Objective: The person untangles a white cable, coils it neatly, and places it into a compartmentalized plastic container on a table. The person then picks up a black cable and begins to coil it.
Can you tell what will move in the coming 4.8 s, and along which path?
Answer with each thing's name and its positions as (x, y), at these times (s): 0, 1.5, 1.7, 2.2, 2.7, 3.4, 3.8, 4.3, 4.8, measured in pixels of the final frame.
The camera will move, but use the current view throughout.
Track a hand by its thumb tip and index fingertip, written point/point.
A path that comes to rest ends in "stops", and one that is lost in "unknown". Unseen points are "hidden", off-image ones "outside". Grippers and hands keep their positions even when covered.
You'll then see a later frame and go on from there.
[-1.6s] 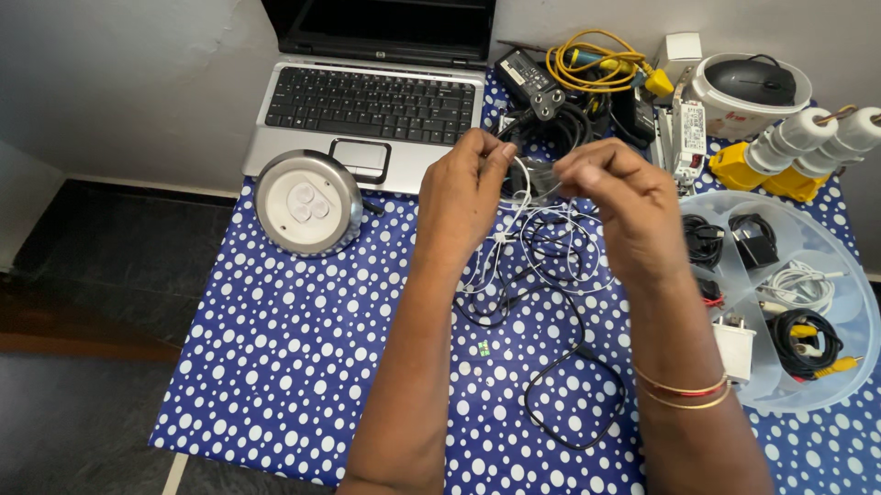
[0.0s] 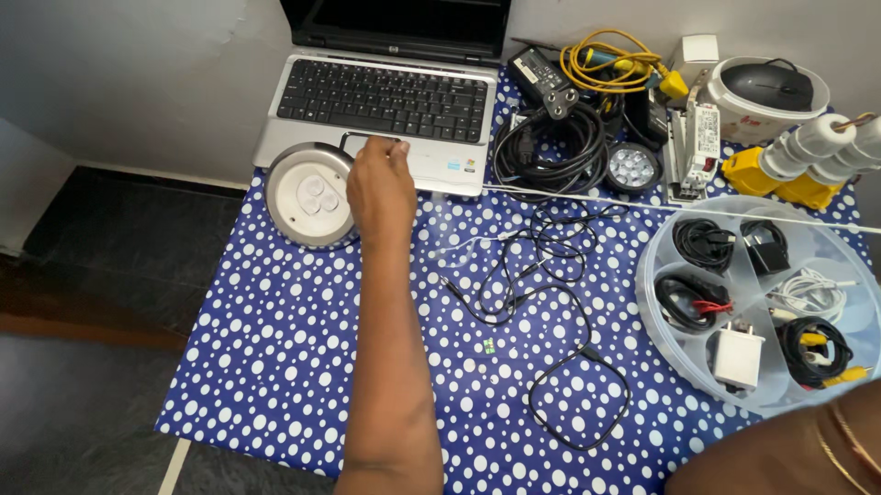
white earphone cable: (606, 202) (546, 192) (553, 200) (589, 156) (583, 197) (551, 207) (553, 208) (550, 191) (544, 192)
left hand: (401, 141)/(394, 149) (453, 136)/(464, 150) (540, 167)/(540, 178) (451, 145)/(453, 151) (517, 248)/(512, 225) (532, 166)/(551, 189) (547, 182)/(578, 190) (544, 148)/(565, 143) (540, 170)/(556, 173)
right hand: outside (648, 162)/(662, 125) (565, 199)/(566, 142) (756, 115)/(723, 150) (687, 127)/(668, 149) (566, 191)/(545, 174) (601, 156)/(579, 178) (556, 191)/(546, 198) (561, 199)/(551, 209)

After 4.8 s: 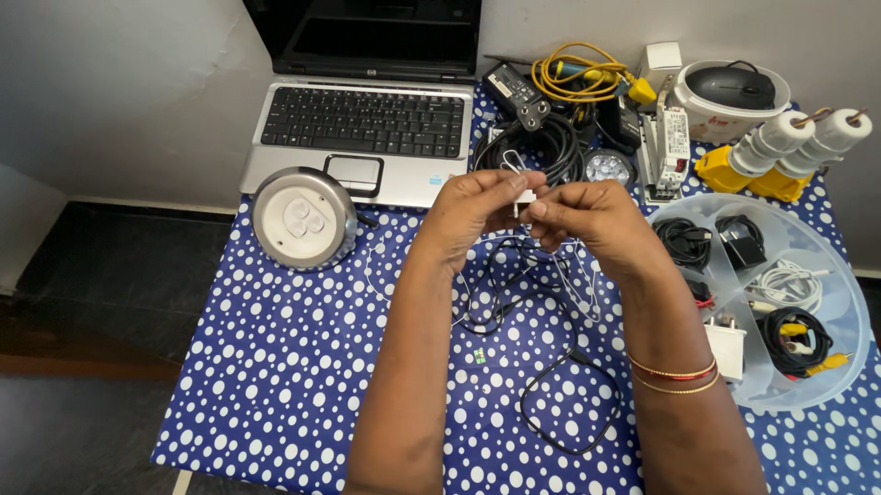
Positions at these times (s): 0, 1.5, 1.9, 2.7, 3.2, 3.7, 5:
white earphone cable: (524, 199) (510, 205) (555, 216) (563, 223) (501, 182) (563, 234) (556, 180)
left hand: (519, 179)/(536, 181) (488, 173)/(499, 163) (540, 223)/(566, 221) (552, 231)/(573, 227) (484, 157)/(503, 133) (544, 238)/(577, 231) (549, 178)/(564, 160)
right hand: (541, 206)/(533, 216) (545, 214)/(544, 222) (588, 157)/(583, 177) (604, 169)/(596, 189) (527, 226)/(544, 234) (582, 177)/(578, 192) (592, 204)/(598, 213)

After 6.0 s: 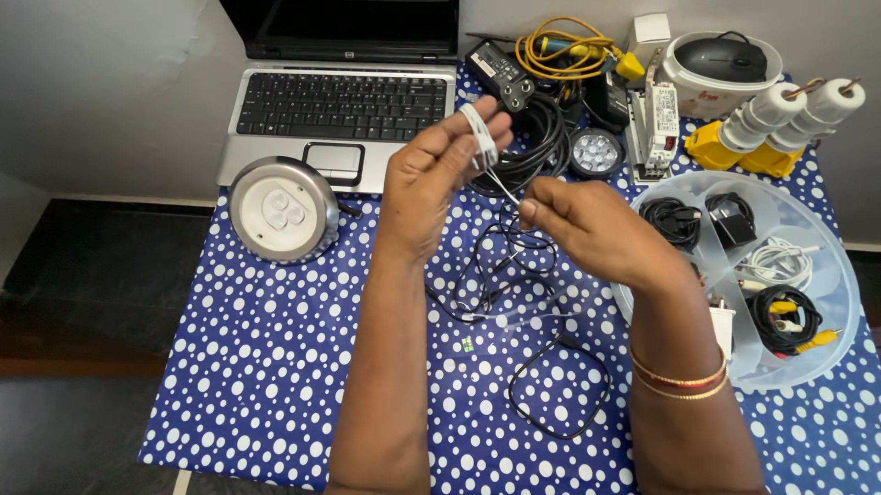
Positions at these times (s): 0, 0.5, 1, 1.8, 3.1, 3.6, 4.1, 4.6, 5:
white earphone cable: (486, 148) (552, 194) (489, 147) (534, 204) (523, 195) (525, 221) (532, 173) (544, 163) (540, 163)
left hand: (471, 139)/(490, 106) (540, 202)/(560, 183) (470, 141)/(494, 106) (530, 208)/(541, 219) (510, 197)/(517, 216) (516, 185)/(524, 211) (534, 165)/(531, 133) (543, 160)/(534, 142) (534, 155)/(527, 142)
right hand: (526, 209)/(535, 218) (596, 157)/(595, 174) (517, 208)/(529, 218) (577, 162)/(582, 177) (534, 195)/(531, 183) (538, 187)/(542, 178) (561, 154)/(571, 146) (573, 145)/(583, 138) (567, 153)/(577, 144)

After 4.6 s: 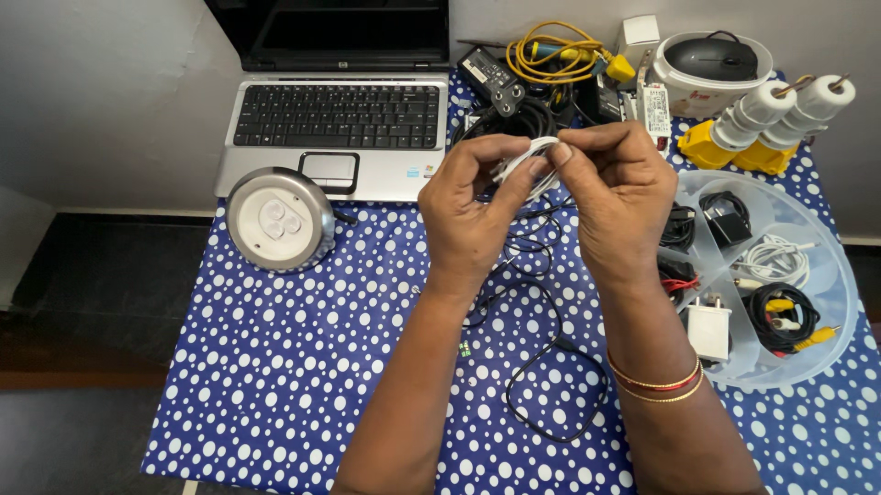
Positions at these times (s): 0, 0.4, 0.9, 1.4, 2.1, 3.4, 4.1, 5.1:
white earphone cable: (534, 165) (530, 165) (537, 171) (526, 183) (524, 177) (490, 168) (500, 175) (516, 190)
left hand: (533, 163)/(522, 145) (523, 158)/(516, 145) (530, 159)/(530, 141) (515, 164)/(518, 147) (515, 165)/(516, 145) (486, 153)/(484, 143) (495, 167)/(497, 154) (502, 163)/(498, 160)
right hand: (562, 147)/(572, 139) (556, 154)/(567, 145) (551, 157)/(559, 151) (548, 162)/(555, 154) (550, 172)/(551, 149) (513, 186)/(514, 177) (503, 181)/(506, 188) (530, 167)/(519, 185)

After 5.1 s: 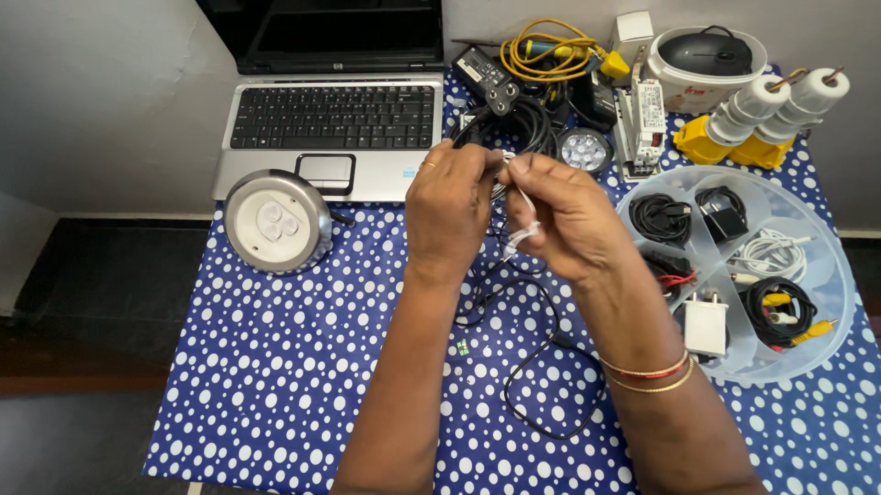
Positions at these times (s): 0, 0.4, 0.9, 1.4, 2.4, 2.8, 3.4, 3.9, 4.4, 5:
white earphone cable: (511, 190) (548, 201) (550, 198) (510, 172) (490, 182) (506, 201) (529, 209) (499, 178) (504, 192) (495, 196)
left hand: (496, 163)/(493, 160) (549, 195)/(541, 184) (547, 180)/(555, 147) (500, 159)/(493, 156) (491, 167)/(487, 155) (510, 188)/(507, 175) (537, 196)/(543, 176) (499, 166)/(494, 153) (501, 178)/(496, 171) (491, 176)/(490, 166)
right hand: (524, 166)/(513, 185) (565, 143)/(562, 149) (547, 150)/(544, 163) (558, 140)/(557, 137) (507, 180)/(508, 192) (535, 167)/(532, 182) (557, 136)/(552, 150) (529, 155)/(539, 149) (511, 172)/(520, 159) (496, 193)/(503, 164)

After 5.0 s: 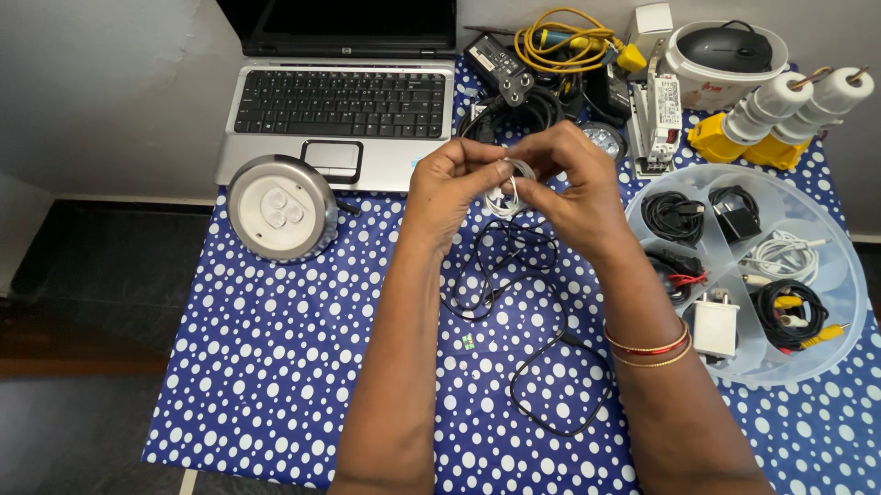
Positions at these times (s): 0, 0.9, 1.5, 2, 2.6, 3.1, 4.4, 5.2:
white earphone cable: (508, 187) (528, 172) (542, 186) (503, 170) (502, 194) (505, 198) (531, 192) (494, 190)
left hand: (504, 167)/(503, 156) (520, 165)/(523, 146) (540, 177)/(540, 160) (503, 160)/(497, 156) (494, 175)/(501, 181) (504, 176)/(508, 185) (533, 185)/(530, 167) (499, 181)/(498, 176)
right hand: (509, 184)/(518, 154) (536, 151)/(541, 152) (542, 155)/(543, 157) (511, 179)/(525, 157) (515, 178)/(519, 162) (512, 192)/(513, 171) (541, 155)/(539, 164) (511, 179)/(510, 168)

